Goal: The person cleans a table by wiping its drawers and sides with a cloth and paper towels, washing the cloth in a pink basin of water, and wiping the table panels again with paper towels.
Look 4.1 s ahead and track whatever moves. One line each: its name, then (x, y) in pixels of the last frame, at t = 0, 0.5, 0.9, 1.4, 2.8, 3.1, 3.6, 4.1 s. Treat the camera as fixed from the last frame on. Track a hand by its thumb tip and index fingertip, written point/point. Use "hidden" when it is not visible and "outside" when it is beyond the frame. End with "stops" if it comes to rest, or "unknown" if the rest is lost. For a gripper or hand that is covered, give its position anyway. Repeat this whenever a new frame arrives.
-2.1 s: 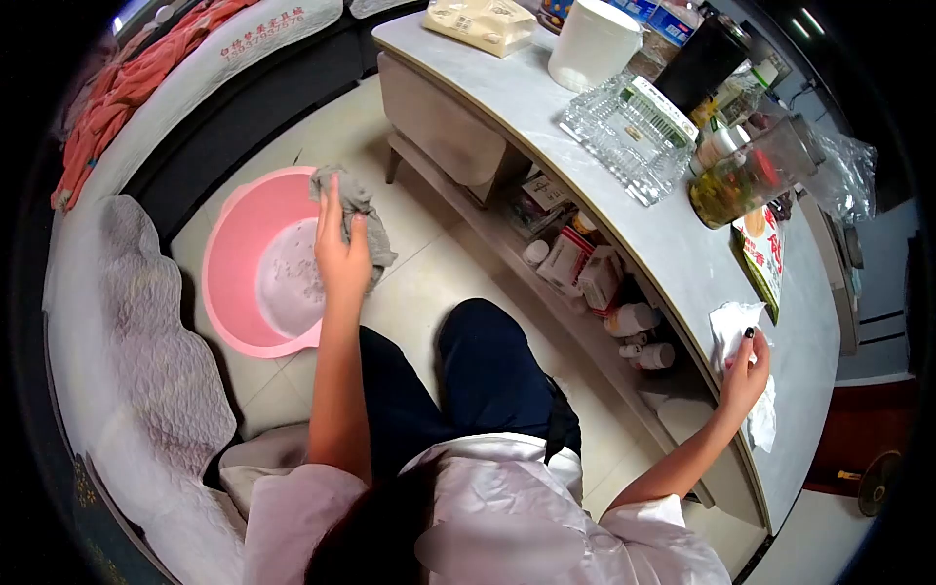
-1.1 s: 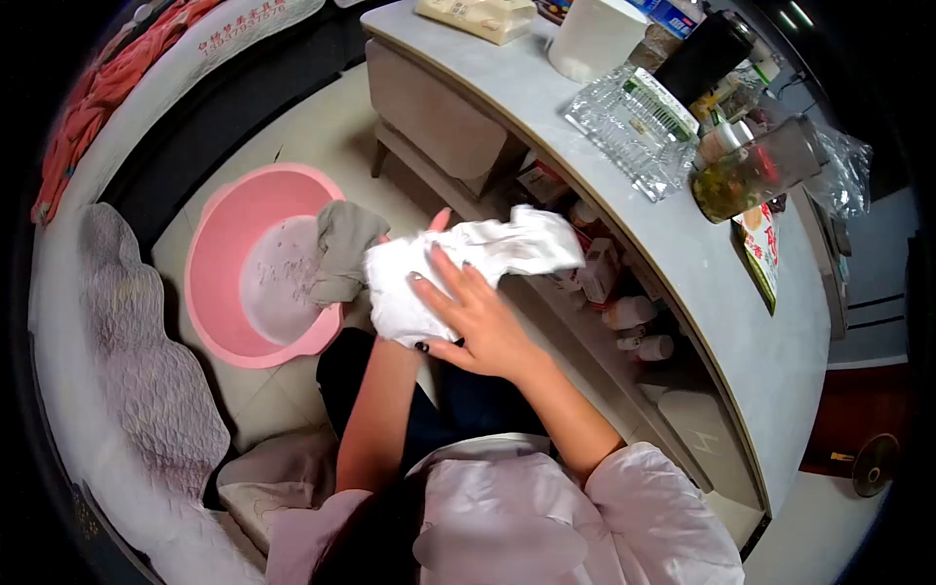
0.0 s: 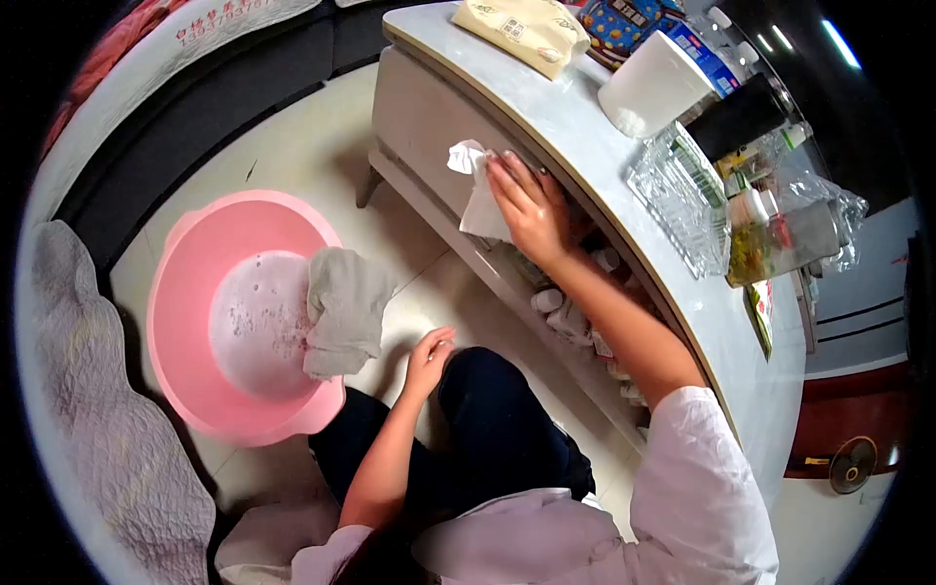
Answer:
white paper towel: (481, 190) (487, 183) (468, 201) (474, 147) (385, 125) (410, 106) (362, 62) (428, 186)
left hand: (450, 342)/(451, 327) (448, 329)/(457, 316) (443, 321)/(457, 307) (433, 311)/(451, 300) (421, 300)/(440, 288) stops
right hand: (504, 197)/(493, 172) (516, 216)/(489, 187) (494, 236)/(475, 204) (492, 189)/(481, 147) (409, 148)/(392, 116) (433, 138)/(423, 97) (383, 94)/(370, 61) (459, 213)/(436, 181)

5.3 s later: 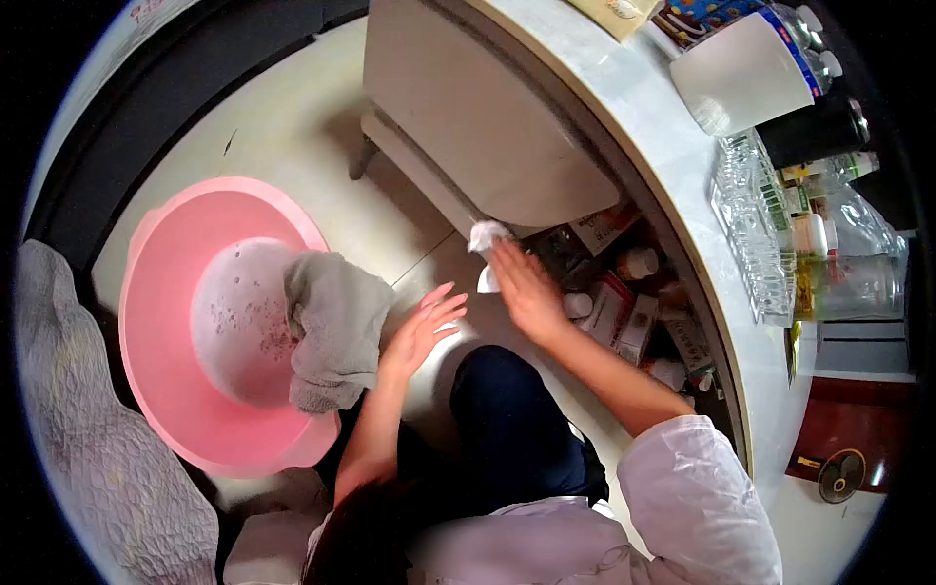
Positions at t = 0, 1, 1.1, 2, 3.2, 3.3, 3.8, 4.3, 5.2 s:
white paper towel: (488, 252) (368, 129) (357, 115) (408, 175) (449, 211) (480, 243) (512, 368) (544, 339) (520, 154)
left hand: (427, 302)/(450, 286) (406, 293)/(429, 275) (402, 292)/(426, 274) (401, 297)/(423, 279) (415, 299)/(434, 284) (415, 301)/(436, 283) (491, 351)/(491, 317) (492, 334)/(512, 307) (574, 198)/(526, 151)
right hand: (506, 285)/(496, 252) (381, 161)/(376, 129) (363, 143)/(361, 112) (424, 216)/(413, 184) (460, 256)/(455, 224) (486, 288)/(482, 256) (521, 343)/(507, 331) (543, 401)/(550, 358) (627, 380)/(647, 321)

